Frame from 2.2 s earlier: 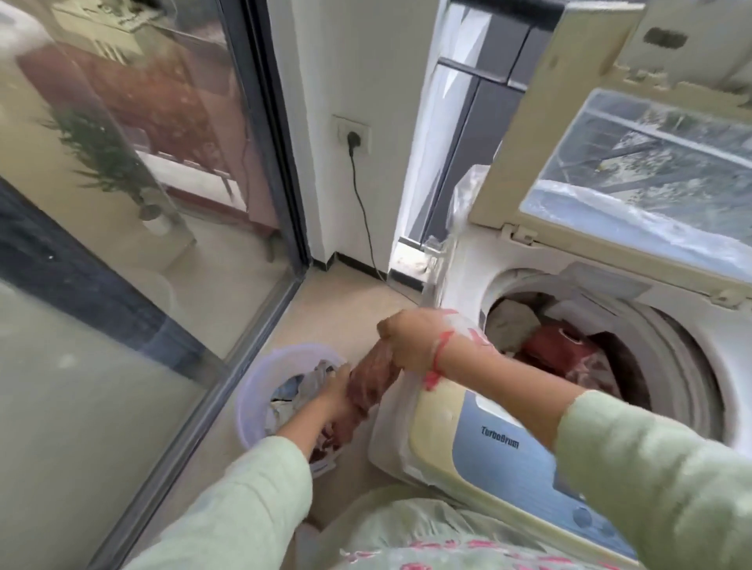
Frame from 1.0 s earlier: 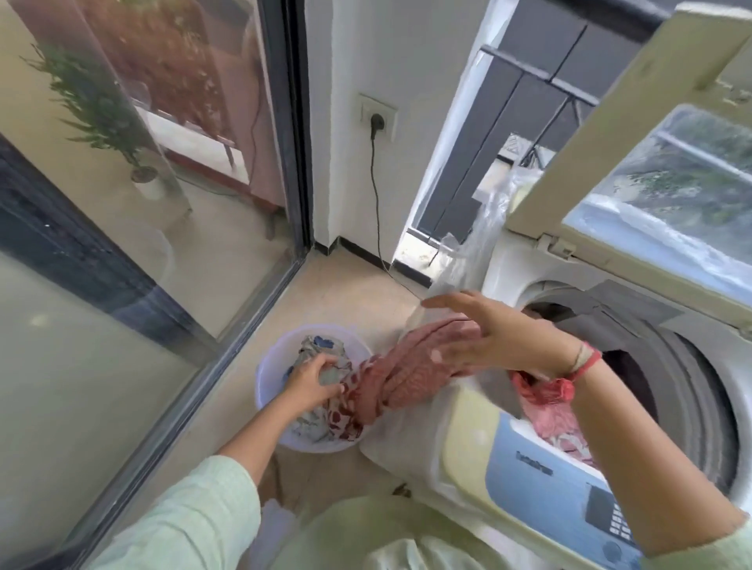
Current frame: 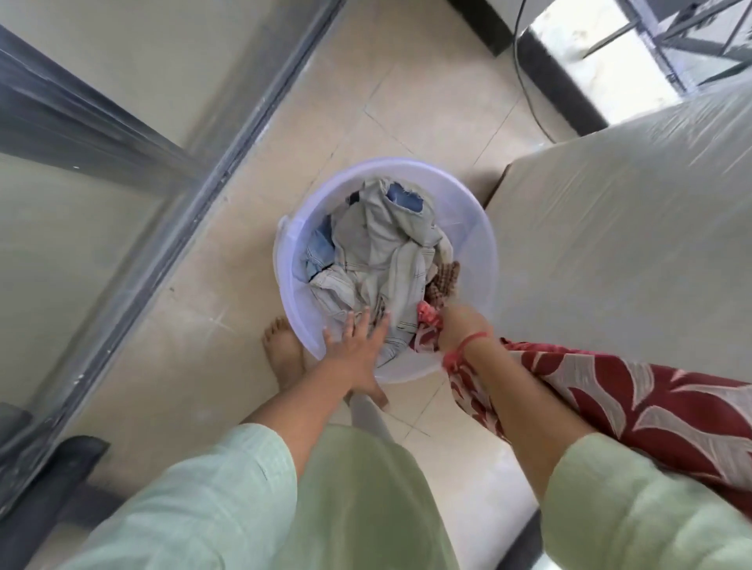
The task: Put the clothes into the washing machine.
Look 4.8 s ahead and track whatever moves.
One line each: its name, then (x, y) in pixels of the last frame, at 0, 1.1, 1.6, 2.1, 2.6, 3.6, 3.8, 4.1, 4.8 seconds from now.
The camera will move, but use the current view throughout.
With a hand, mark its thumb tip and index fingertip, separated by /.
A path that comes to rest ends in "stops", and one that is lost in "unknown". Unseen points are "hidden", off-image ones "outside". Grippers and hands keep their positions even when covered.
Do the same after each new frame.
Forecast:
red patterned bedsheet: (611, 400) (551, 383) (537, 376) outside hidden outside outside hidden outside
left hand: (383, 408)/(386, 311) (319, 314)/(316, 270) (325, 324)/(321, 278) (292, 370)/(284, 280) unknown
right hand: (444, 339)/(445, 320) (367, 261)/(411, 221) (442, 290)/(416, 264) (662, 400)/(641, 357) unknown

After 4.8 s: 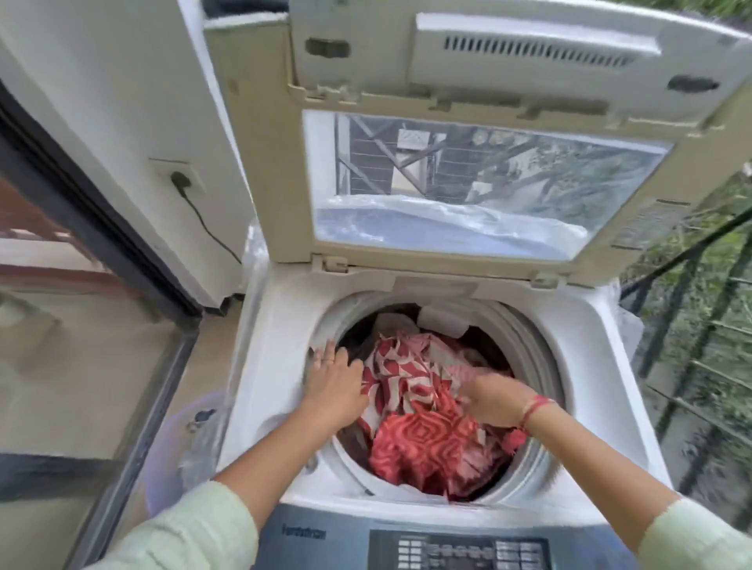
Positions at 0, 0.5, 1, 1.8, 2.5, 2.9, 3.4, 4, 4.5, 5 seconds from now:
red patterned bedsheet: (425, 411) (420, 410) (415, 407) (433, 394) stops
light grey trousers: (216, 478) (216, 478) (216, 478) (216, 478) (216, 478) (216, 478) (218, 456) (134, 457) outside outside
left hand: (373, 386)/(361, 354) (395, 449)/(392, 377) (393, 440)/(389, 372) (64, 459)/(59, 417) (65, 498)/(61, 473) (172, 489)/(173, 466) (188, 498)/(190, 472) (139, 469)/(113, 417) outside outside
right hand: (460, 402)/(459, 403) (420, 443)/(430, 374) (421, 434)/(425, 376) (83, 460)/(115, 389) (158, 459)/(176, 433) (217, 478)/(242, 451) (239, 479)/(243, 464) (163, 463)/(160, 458) outside outside

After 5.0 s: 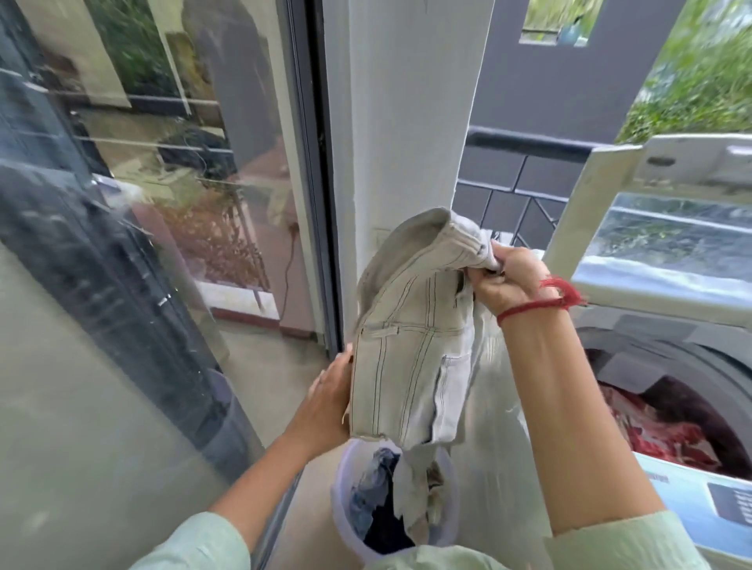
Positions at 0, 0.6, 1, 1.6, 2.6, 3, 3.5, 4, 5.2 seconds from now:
light grey trousers: (417, 335) (426, 372) (432, 388) (399, 363) (741, 318) (648, 410) (615, 406) (587, 399) (657, 422)
left hand: (370, 417)/(355, 349) (368, 336)/(358, 332) (412, 417)/(404, 406) (385, 296)/(385, 301) outside (747, 372)/(726, 332) (506, 392)/(508, 337) (521, 438)/(508, 398) (616, 390)/(608, 349)
right hand: (477, 239)/(468, 233) (487, 292)/(495, 289) (482, 306)/(477, 307) (446, 331)/(454, 332) outside outside (574, 409)/(554, 337) (529, 406)/(523, 395) (703, 407)/(669, 360)

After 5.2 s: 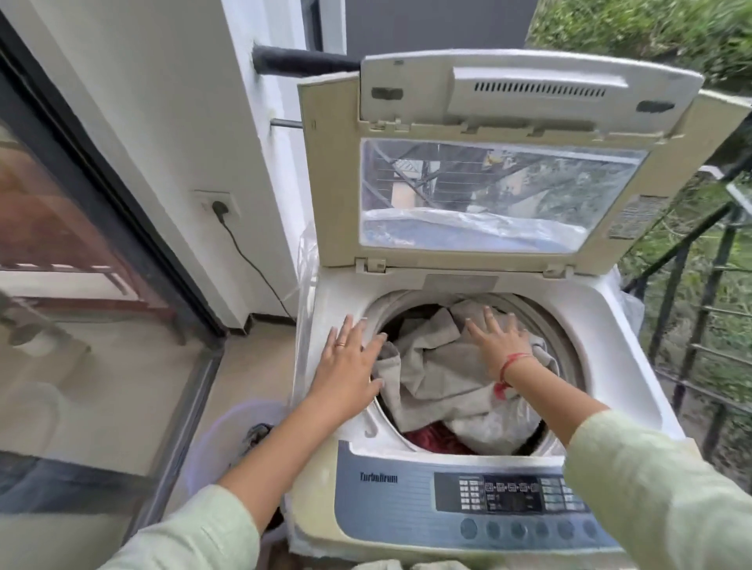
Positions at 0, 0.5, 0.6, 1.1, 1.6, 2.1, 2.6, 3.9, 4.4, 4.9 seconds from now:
light grey trousers: (458, 382) (454, 396) (445, 402) (454, 381) (448, 390) stops
beige cloth: hidden hidden hidden hidden hidden (289, 468) (289, 468) (232, 452) (148, 421) (128, 381)
brown checked cloth: hidden hidden hidden hidden hidden hidden (264, 444) (234, 466) (184, 446) (159, 438)
white garment: (275, 455) (275, 455) (275, 455) (275, 455) (275, 455) (275, 455) (275, 455) (217, 459) (73, 435) outside
left hand: (383, 374)/(382, 327) (441, 417)/(434, 352) (434, 434)/(430, 363) (444, 431)/(434, 367) (345, 389)/(338, 334) (103, 549)/(96, 513) (203, 508)/(205, 483) (203, 449)/(200, 454) (54, 388)/(69, 389) (118, 480)/(104, 397)
right hand: (491, 365)/(469, 318) (474, 424)/(478, 412) (470, 416)/(487, 425) (480, 410)/(487, 382) (392, 405)/(407, 334) (194, 487)/(198, 437) (265, 486)/(263, 463) (260, 435)/(247, 435) (208, 362)/(201, 364) (167, 342)/(158, 345)

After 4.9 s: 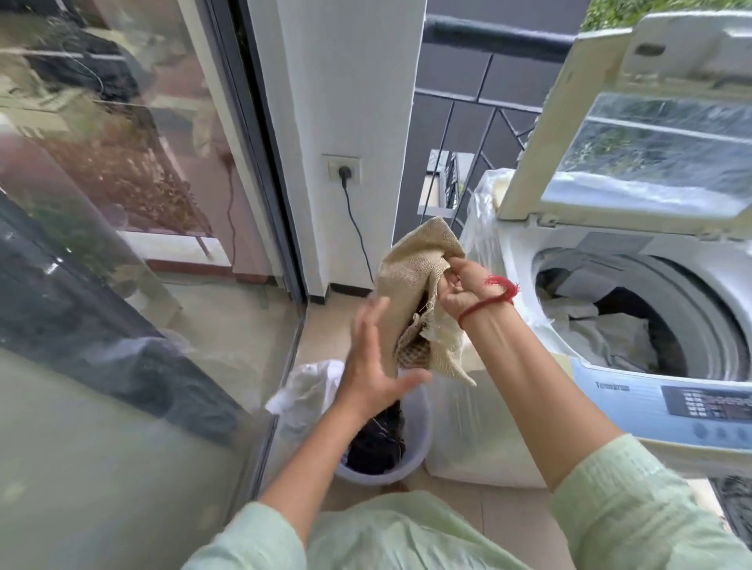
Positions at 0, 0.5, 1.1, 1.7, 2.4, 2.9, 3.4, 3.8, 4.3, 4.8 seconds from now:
beige cloth: (421, 288) (432, 296) (442, 290) (701, 245) outside outside outside outside (674, 311) (604, 333)
brown checked cloth: (412, 347) (408, 333) (333, 310) (497, 279) (727, 268) (695, 236) (697, 254) outside (621, 345) (551, 340)
left hand: (425, 366)/(387, 303) (386, 319)/(392, 308) (290, 227)/(307, 246) (649, 163)/(629, 50) outside outside/(714, 177) (663, 140)/(640, 171) (721, 145)/(721, 174) (612, 346)/(590, 325) (567, 383)/(551, 332)
right hand: (441, 259)/(449, 258) (452, 251)/(459, 247) (461, 196)/(467, 213) outside outside (677, 294)/(650, 249) (727, 215)/(724, 227) outside (662, 347)/(622, 307) (587, 364)/(563, 329)

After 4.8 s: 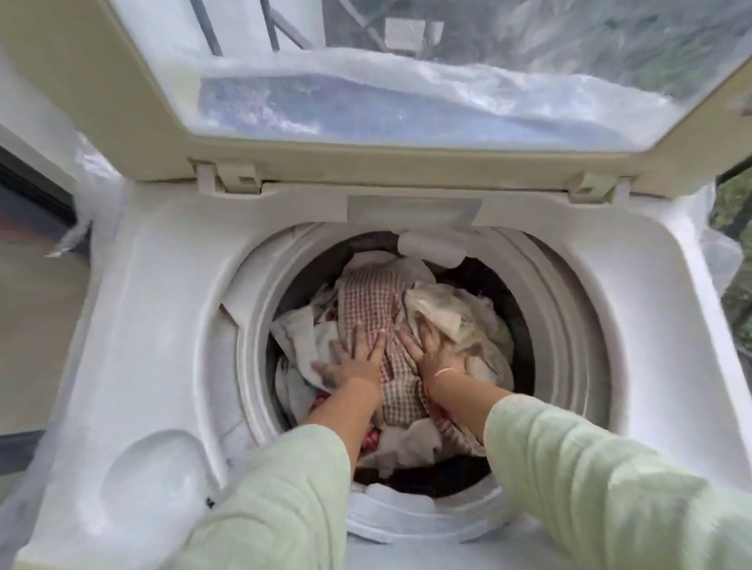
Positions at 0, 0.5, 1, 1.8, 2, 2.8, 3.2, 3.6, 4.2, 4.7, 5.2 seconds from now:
beige cloth: (458, 329) (458, 347) stops
brown checked cloth: (382, 341) (379, 377) stops
white garment: (116, 383) (116, 383) (116, 383) (131, 388) (148, 391) outside outside outside hidden hidden hidden
black shirt with white stitching: (202, 415) (202, 415) (202, 415) (202, 415) (213, 413) (90, 442) outside outside hidden hidden (547, 278)
left hand: (381, 415)/(381, 331) (385, 398)/(386, 334) outside (119, 400)/(119, 375) (125, 380)/(122, 354) outside outside unknown
right hand: (432, 373)/(404, 324) (450, 386)/(423, 336) outside (176, 437)/(176, 398) (192, 424)/(189, 399) (117, 438)/(111, 408) outside unknown

